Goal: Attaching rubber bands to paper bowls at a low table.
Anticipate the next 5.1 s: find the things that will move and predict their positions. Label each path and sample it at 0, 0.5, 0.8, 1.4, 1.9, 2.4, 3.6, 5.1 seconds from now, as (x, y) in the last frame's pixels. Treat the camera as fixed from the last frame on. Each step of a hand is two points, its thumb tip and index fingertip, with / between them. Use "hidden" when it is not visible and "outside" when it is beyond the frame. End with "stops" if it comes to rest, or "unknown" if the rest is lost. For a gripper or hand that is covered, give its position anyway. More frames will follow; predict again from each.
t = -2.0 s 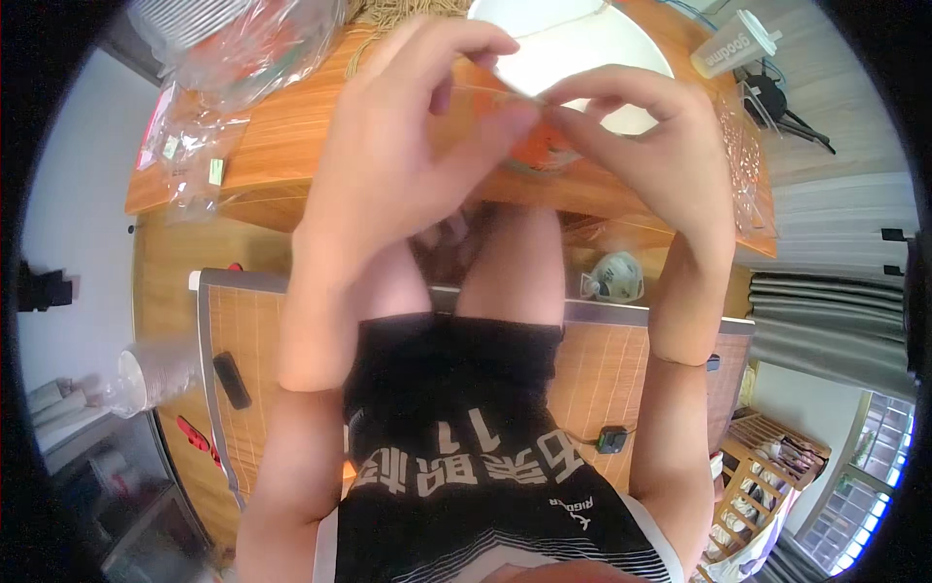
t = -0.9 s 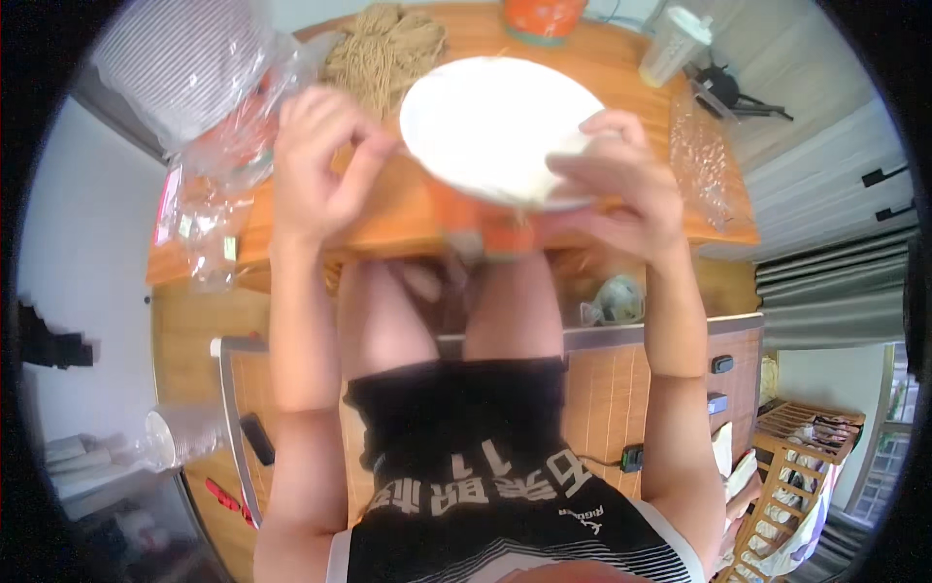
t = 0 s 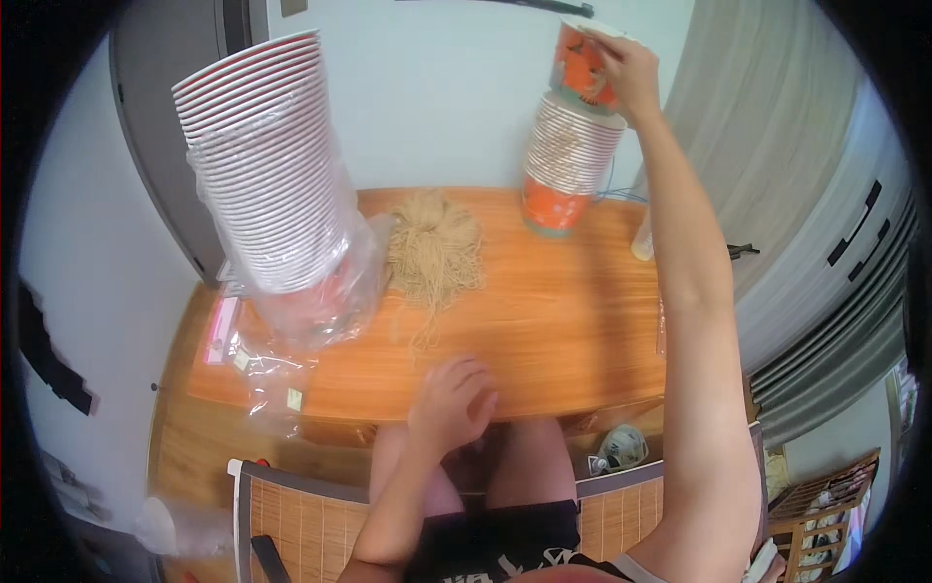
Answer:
orange paper bowl: (590, 67) (577, 100) (585, 104) (585, 104) (585, 104) (585, 104) hidden hidden
orange paper bowl: (248, 61) (248, 61) (248, 61) (266, 43) outside (524, 248) (510, 245) (547, 222)
left hand: (490, 394)/(492, 379) (490, 394)/(492, 382) (448, 365)/(446, 352) (253, 41)/(250, 54) unknown
right hand: (598, 46)/(590, 29) (572, 109)/(567, 100) (536, 201)/(545, 170) (526, 253)/(526, 237) (523, 254)/(527, 233) (590, 230)/(524, 215) (522, 263)/(559, 206) (537, 263)/(606, 228)

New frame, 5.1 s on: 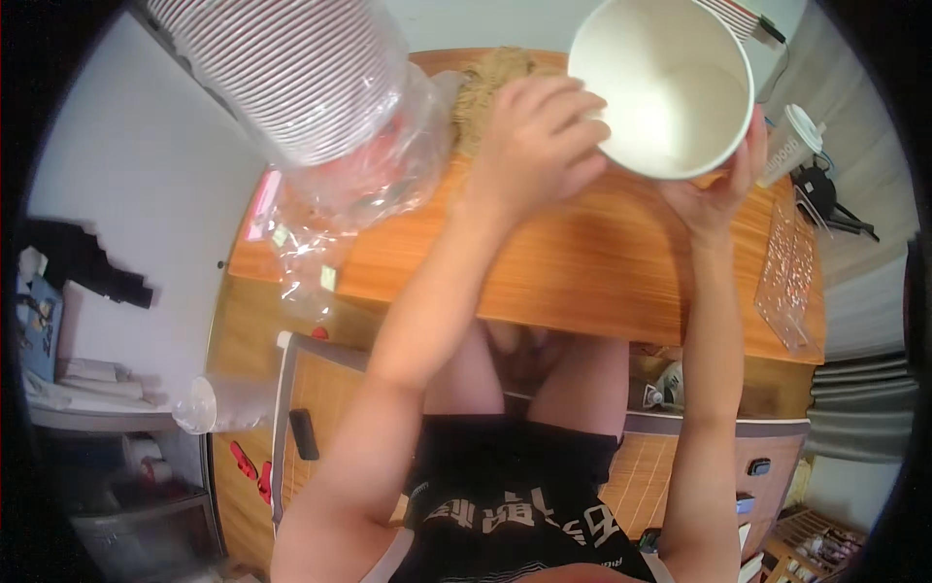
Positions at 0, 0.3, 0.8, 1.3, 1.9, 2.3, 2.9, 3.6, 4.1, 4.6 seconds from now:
orange paper bowl: (663, 90) (649, 90) (636, 85) (644, 87) (671, 210) (636, 240) stops
left hand: (595, 151)/(603, 137) (587, 159)/(596, 148) (775, 268)/(787, 261) (805, 266)/(802, 254) (405, 251)/(402, 242) (494, 224)/(477, 208) (359, 409)/(371, 421) (481, 367)/(477, 355) (505, 378)/(460, 324) (511, 357)/(520, 350)
right hand: (642, 145)/(740, 121) (632, 150)/(722, 99) (617, 153)/(720, 94) (614, 141)/(713, 88) (684, 249)/(769, 191) (638, 303)/(733, 230) (515, 449)/(542, 431) (462, 403)/(457, 385) (520, 355)/(512, 351) (545, 359)/(536, 350)

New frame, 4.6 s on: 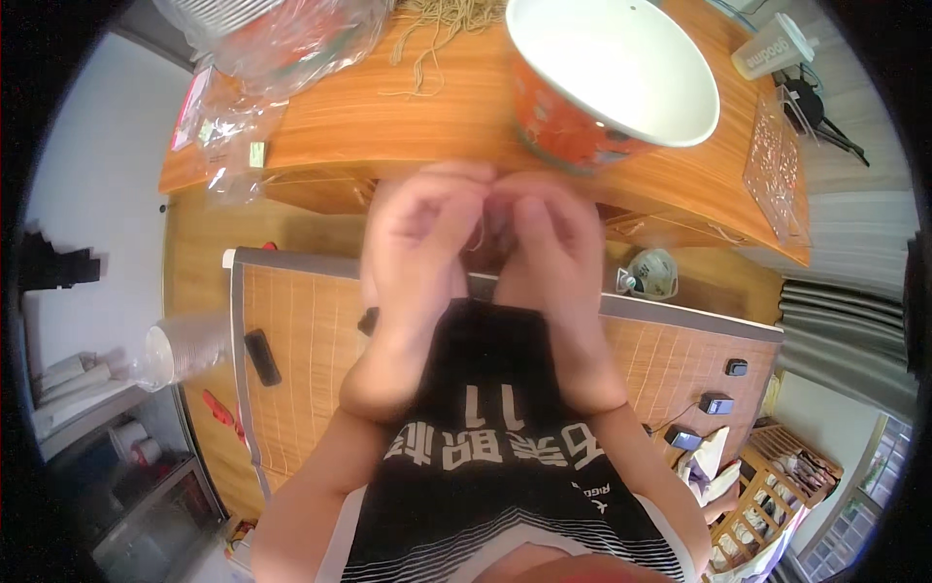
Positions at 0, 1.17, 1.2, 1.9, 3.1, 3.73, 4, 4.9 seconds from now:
orange paper bowl: (604, 80) (604, 80) (604, 80) (596, 68) (582, 58) (607, 86) stops
piece of tan string: (482, 233) (551, 296) (553, 302) (576, 147) (586, 132) (584, 132) (566, 131) (564, 135)
left hand: (470, 201)/(480, 193) (533, 307)/(535, 293) (533, 308)/(537, 294) (570, 174)/(557, 166) (578, 145)/(569, 132) (562, 132)/(572, 137) (555, 145)/(564, 144) (542, 119)/(546, 113)
right hand: (512, 203)/(500, 193) (543, 308)/(567, 285) (541, 311)/(571, 288) (675, 70)/(659, 54) (628, 103)/(618, 93) (593, 189)/(588, 168) (556, 185)/(520, 156) (558, 154)/(552, 122)

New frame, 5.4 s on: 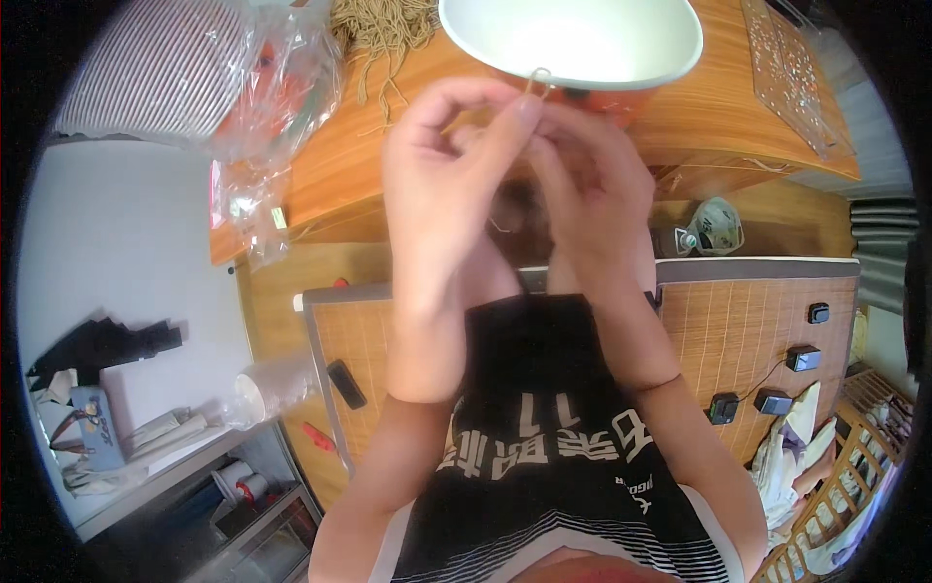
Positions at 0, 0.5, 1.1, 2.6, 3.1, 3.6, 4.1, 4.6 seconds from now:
orange paper bowl: (571, 44) (571, 44) (568, 35) (542, 44) (525, 40) (505, 44) (493, 50) (499, 44)
piece of tan string: (536, 87) (545, 106) (560, 103) (540, 113) (530, 108) (516, 80) (485, 95) (472, 108)
left hand: (524, 108)/(511, 95) (530, 126)/(525, 104) (540, 125)/(531, 103) (524, 134)/(514, 110) (510, 113)/(500, 101) (504, 108)/(491, 86) (469, 107)/(456, 99) (438, 113)/(431, 95)
right hand: (531, 139)/(533, 113) (590, 100)/(566, 89) (581, 116)/(564, 87) (569, 118)/(558, 97) (561, 102)/(548, 90) (544, 85)/(526, 47) (534, 102)/(500, 73) (509, 102)/(502, 81)

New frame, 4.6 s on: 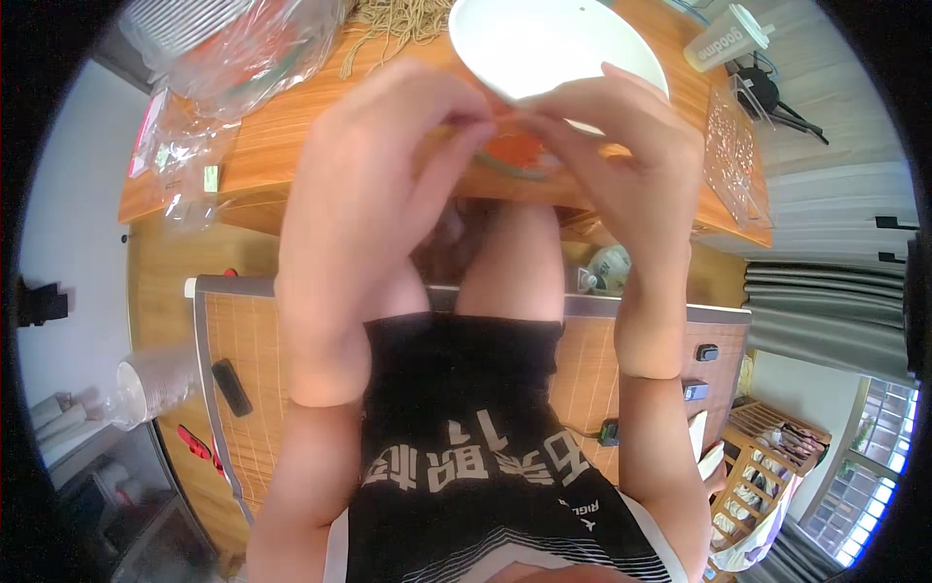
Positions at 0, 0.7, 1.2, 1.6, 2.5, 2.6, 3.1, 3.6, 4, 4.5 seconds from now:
orange paper bowl: (550, 73) (557, 62) (559, 67) (555, 73) (588, 88) (585, 99) (585, 99) (585, 99) (585, 99) (570, 93)
piece of tan string: (504, 118) (499, 107) (498, 90) (505, 102) (450, 47) (441, 62) (374, 161) (486, 161) (482, 82) (487, 49)
left hand: (471, 110)/(478, 91) (507, 117)/(516, 81) (482, 80)/(475, 80) (492, 62)/(488, 48) (262, 106)/(299, 74) (251, 149)/(312, 103) (265, 146)/(320, 61) (491, 249)/(490, 201) (513, 188)/(509, 182) (536, 157)/(529, 158)
right hand: (534, 125)/(538, 106) (529, 124)/(543, 52) (526, 132)/(530, 86) (582, 145)/(568, 87) (686, 123)/(663, 121) (736, 149)/(711, 127) (423, 258)/(433, 209) (524, 260)/(512, 223) (667, 134)/(660, 118) (609, 96)/(600, 81)

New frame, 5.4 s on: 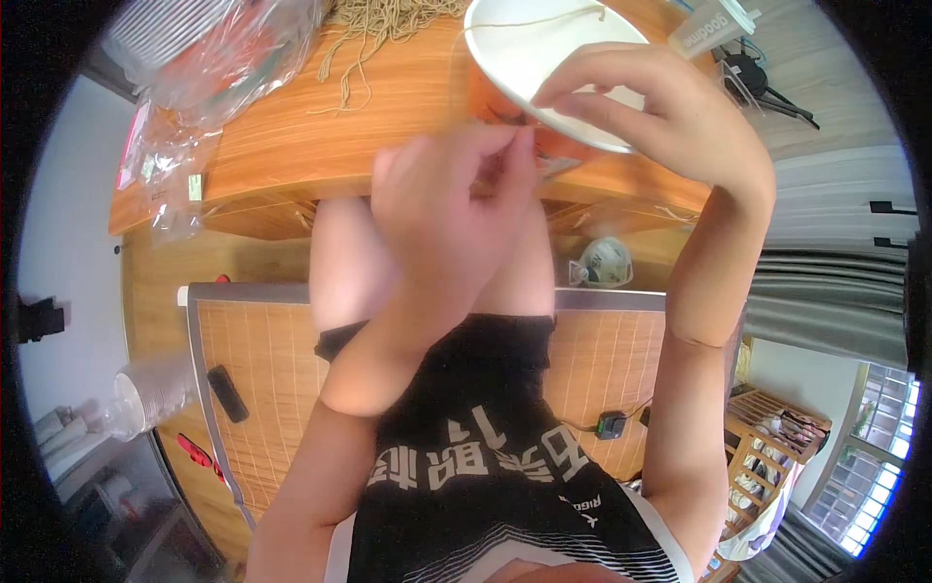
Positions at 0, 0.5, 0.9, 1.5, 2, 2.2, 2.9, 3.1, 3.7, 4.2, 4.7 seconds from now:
piece of tan string: (469, 32) (455, 36) (465, 34) (465, 35) (476, 64) (482, 63) (466, 54) (467, 54) (457, 48) (458, 50) (466, 52)
left hand: (524, 139)/(513, 141) (518, 139)/(505, 142) (512, 137)/(499, 145) (525, 140)/(511, 146) (519, 189)/(520, 182) (519, 171)/(520, 151) (490, 115)/(488, 128) (483, 93)/(482, 103) (478, 118)/(473, 103) (497, 123)/(496, 117) (518, 140)/(513, 131)
right hand: (575, 103)/(552, 96) (557, 110)/(542, 110) (566, 108)/(548, 110) (563, 114)/(550, 116) (570, 112)/(582, 107) (533, 168)/(538, 161) (510, 137)/(463, 107) (514, 131)/(476, 114) (499, 156)/(498, 133) (485, 157)/(493, 134) (568, 157)/(579, 141)

